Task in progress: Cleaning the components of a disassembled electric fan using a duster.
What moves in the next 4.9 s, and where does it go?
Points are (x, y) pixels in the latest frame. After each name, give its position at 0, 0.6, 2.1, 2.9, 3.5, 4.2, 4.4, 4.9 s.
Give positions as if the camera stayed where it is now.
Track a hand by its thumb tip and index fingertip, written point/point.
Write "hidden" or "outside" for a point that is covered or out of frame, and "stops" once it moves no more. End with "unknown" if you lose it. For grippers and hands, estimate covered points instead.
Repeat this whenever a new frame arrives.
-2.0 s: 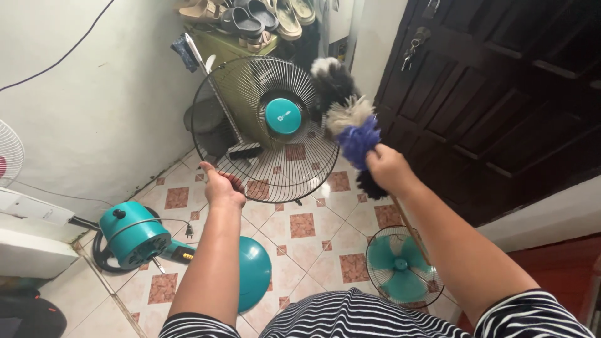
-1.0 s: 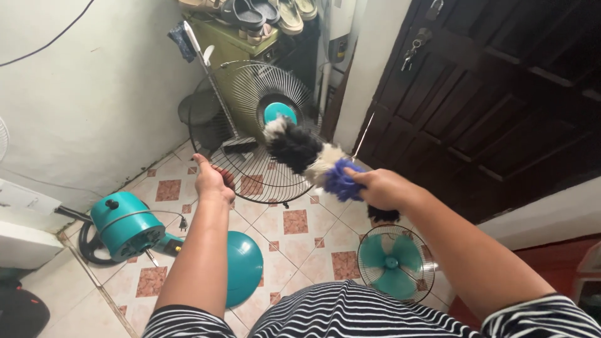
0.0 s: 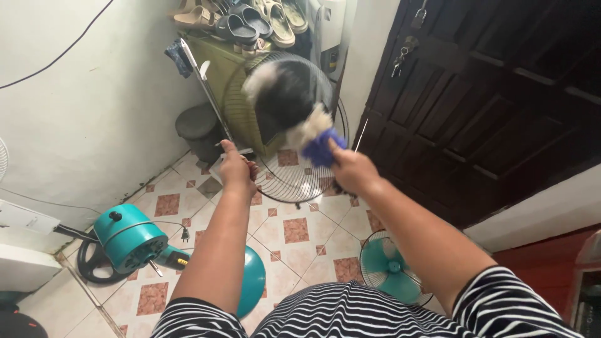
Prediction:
black wire fan grille with teal cap: (286, 128) (281, 149) (311, 165) (290, 147) (291, 145) (272, 133) (268, 132) (269, 129)
black, white and purple feather duster: (323, 147) (342, 176) (361, 112) (339, 116) (342, 118) (350, 131) (335, 161) (333, 161)
left hand: (219, 142)/(241, 160) (219, 138)/(231, 158) (249, 141)/(258, 167) (207, 160)/(224, 180) (205, 162)/(224, 180) (187, 170)/(211, 185) (183, 171)/(207, 183) (181, 167)/(206, 182)
right hand: (333, 166)/(325, 139) (353, 192)/(345, 168) (356, 129)/(357, 123) (347, 131)/(350, 117) (351, 135)/(353, 111) (355, 148)/(357, 124) (345, 177)/(343, 148) (345, 177)/(342, 147)

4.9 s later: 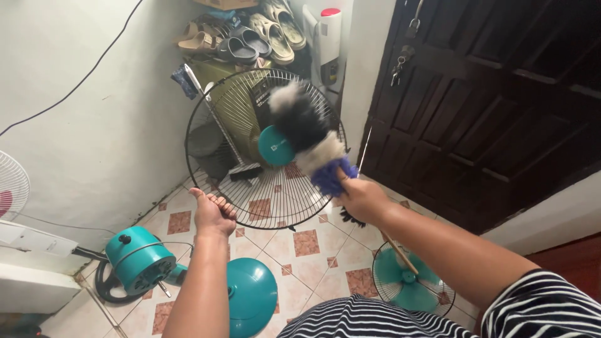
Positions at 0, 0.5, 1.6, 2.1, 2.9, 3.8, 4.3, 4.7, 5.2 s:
black wire fan grille with teal cap: (269, 148) (267, 146) (288, 164) (284, 163) (271, 141) (280, 139) (296, 154) (298, 166) (288, 151)
black, white and purple feather duster: (332, 176) (320, 178) (328, 161) (315, 172) (310, 165) (322, 148) (290, 175) (318, 197) (338, 187)
left hand: (186, 189)/(211, 202) (184, 190)/(208, 203) (223, 163)/(246, 178) (216, 177)/(244, 186) (208, 187)/(235, 190) (238, 207)/(253, 208) (259, 168)/(276, 156) (266, 200)/(278, 182) (250, 196)/(261, 169)
right hand: (345, 191)/(340, 162) (332, 182)/(335, 194) (334, 174)/(329, 163) (323, 189)/(321, 164) (320, 184)/(316, 163) (331, 157)/(320, 153) (303, 198)/(304, 186) (342, 207)/(332, 202) (356, 204)/(350, 196)

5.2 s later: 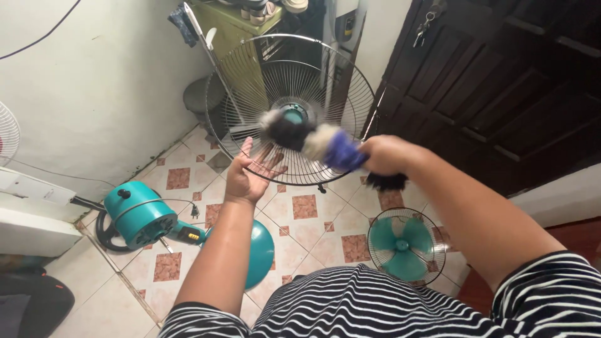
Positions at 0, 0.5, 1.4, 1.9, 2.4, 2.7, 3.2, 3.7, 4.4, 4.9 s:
black wire fan grille with teal cap: (291, 111) (285, 109) (279, 117) (284, 116) (285, 112) (296, 119) (288, 124) (273, 133) (295, 134) (316, 138)
black, white and purple feather duster: (343, 152) (358, 154) (350, 166) (348, 160) (343, 162) (363, 122) (353, 116) (325, 108) (293, 134) (359, 124)
left hand: (250, 159)/(261, 130) (248, 152)/(244, 132) (251, 160)/(242, 138) (249, 160)/(243, 137) (247, 155)/(243, 132) (246, 156)/(249, 134) (227, 153)/(240, 135) (205, 154)/(226, 138) (228, 150)/(249, 138) (258, 160)/(271, 146)
right hand: (361, 172)/(355, 163) (374, 171)/(369, 167) (365, 184)/(362, 179) (362, 175)/(363, 170) (356, 177)/(352, 171) (379, 143)/(374, 132) (375, 139)/(368, 112) (338, 131)/(334, 106) (307, 155)/(298, 144) (369, 143)/(369, 122)

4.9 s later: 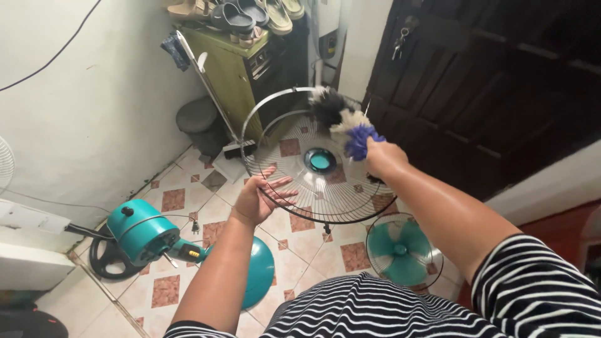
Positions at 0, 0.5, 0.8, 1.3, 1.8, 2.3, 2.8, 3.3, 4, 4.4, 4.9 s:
black wire fan grille with teal cap: (320, 157) (346, 165) (344, 173) (331, 169) (331, 172) (333, 163) (318, 158) (312, 158) (313, 159) (310, 156) (317, 155)
black, white and purple feather duster: (362, 142) (330, 186) (351, 140) (364, 148) (322, 199) (362, 146) (366, 158) (358, 170) (358, 173) (358, 170) (363, 183)
left hand: (265, 182)/(276, 166) (289, 195)/(309, 180) (294, 198)/(301, 183) (287, 204)/(289, 182) (291, 202)/(307, 188) (287, 200)/(290, 180) (281, 201)/(280, 177) (282, 201)/(275, 176) (284, 201)/(275, 178) (281, 198)/(274, 175) (279, 200)/(275, 173)
right hand: (372, 160)/(371, 139) (345, 202)/(337, 196) (364, 161)/(357, 143) (378, 164)/(366, 145) (343, 216)/(339, 212) (381, 165)/(371, 141) (378, 177)/(370, 158) (371, 187)/(362, 173) (373, 190)/(363, 174) (378, 187)/(366, 168) (379, 197)/(369, 179)

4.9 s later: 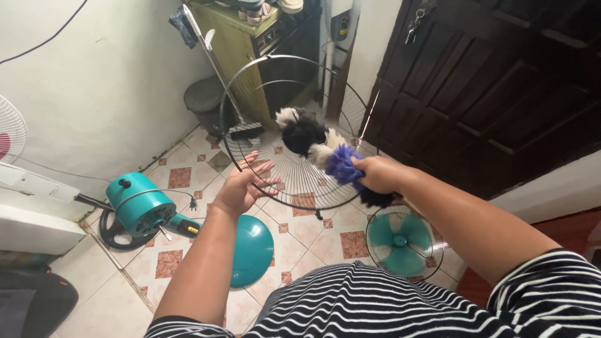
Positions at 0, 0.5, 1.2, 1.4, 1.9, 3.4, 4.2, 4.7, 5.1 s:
black wire fan grille with teal cap: (298, 133) (306, 149) (303, 144) (304, 145) (297, 143) (302, 144) (312, 152) (318, 153) (296, 124)
black, white and purple feather duster: (344, 164) (370, 152) (366, 146) (375, 144) (372, 161) (356, 159) (375, 153) (339, 152) (347, 159)
left hand: (256, 176)/(255, 151) (241, 174)/(256, 156) (238, 172)/(257, 154) (237, 173)/(254, 155) (246, 171)/(253, 155) (246, 185)/(258, 156) (245, 186)/(264, 162) (259, 186)/(273, 164) (262, 174)/(264, 148)
right hand: (358, 178)/(350, 160) (394, 155)/(371, 143) (393, 158)/(373, 138) (396, 158)/(379, 143) (392, 175)/(379, 163) (373, 170)/(357, 156) (393, 163)/(383, 153) (357, 173)/(345, 164) (369, 171)/(354, 151)

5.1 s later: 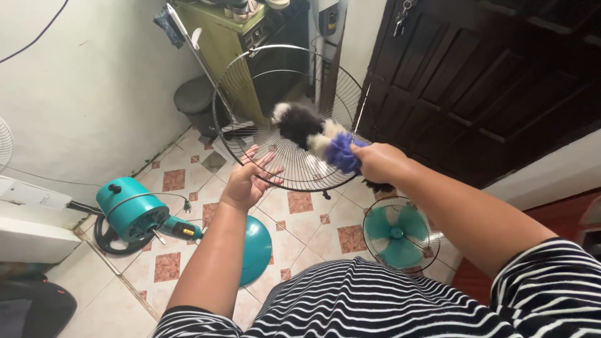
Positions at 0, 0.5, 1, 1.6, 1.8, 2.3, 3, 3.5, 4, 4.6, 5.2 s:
black wire fan grille with teal cap: (291, 119) (292, 114) (279, 104) (272, 106) (272, 105) (276, 111) (303, 126) (304, 134) (303, 138) (290, 134) (290, 138)
black, white and purple feather duster: (344, 152) (335, 168) (337, 178) (332, 181) (342, 166) (373, 168) (299, 160) (328, 119) (352, 119) (341, 143) (351, 157)
left hand: (259, 170)/(260, 144) (255, 163)/(257, 141) (220, 141)/(236, 132) (211, 141)/(227, 132) (212, 141)/(229, 133) (212, 141)/(229, 131) (229, 150)/(260, 145) (228, 146)/(246, 139) (229, 147)/(247, 142) (216, 141)/(233, 138) (211, 141)/(232, 140)
right hand: (366, 164)/(350, 144) (354, 187)/(340, 169) (356, 195)/(350, 187) (355, 192)/(342, 175) (357, 184)/(349, 169) (399, 177)/(385, 176) (314, 178)/(306, 175) (346, 135)/(336, 118) (370, 134)/(360, 109) (360, 156)/(350, 148) (367, 169)/(352, 153)

